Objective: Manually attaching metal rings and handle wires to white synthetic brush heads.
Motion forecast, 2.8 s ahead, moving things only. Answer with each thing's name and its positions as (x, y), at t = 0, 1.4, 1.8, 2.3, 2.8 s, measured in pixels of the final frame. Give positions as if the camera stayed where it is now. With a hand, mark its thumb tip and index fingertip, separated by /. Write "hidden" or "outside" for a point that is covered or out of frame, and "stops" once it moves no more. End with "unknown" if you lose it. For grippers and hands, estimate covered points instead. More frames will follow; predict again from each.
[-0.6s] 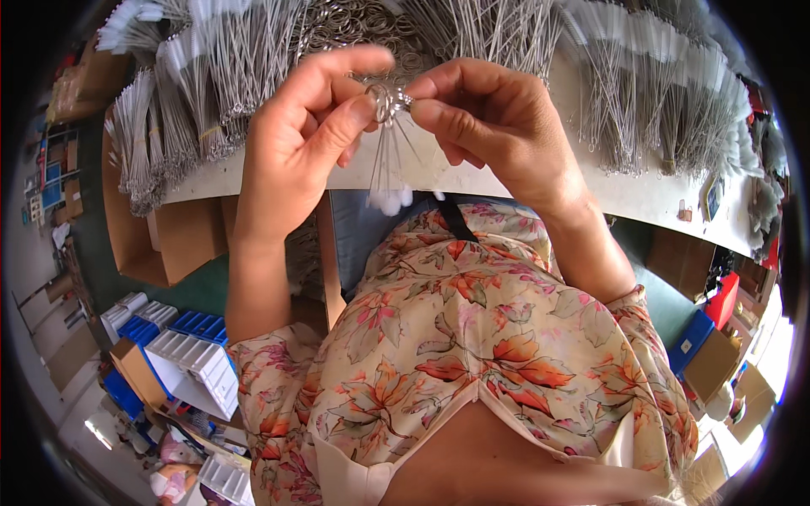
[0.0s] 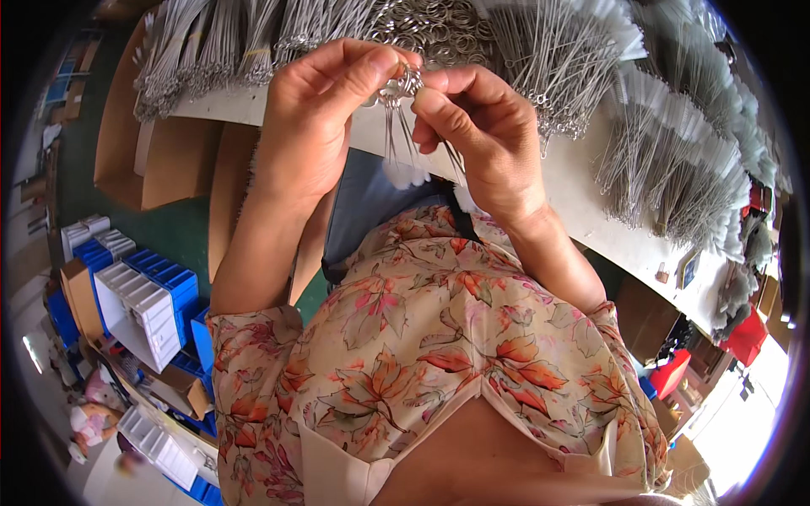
set of white wire brushes on a metal ring: (404, 126) (306, 172) (307, 162) hidden hidden
left hand: (382, 58)/(402, 58) (306, 192)/(307, 187) (311, 168)/(302, 160) outside outside
right hand: (425, 100)/(419, 88) (355, 155)/(358, 156) (348, 155)/(354, 155) (436, 121)/(431, 115) (645, 30)/(644, 21)

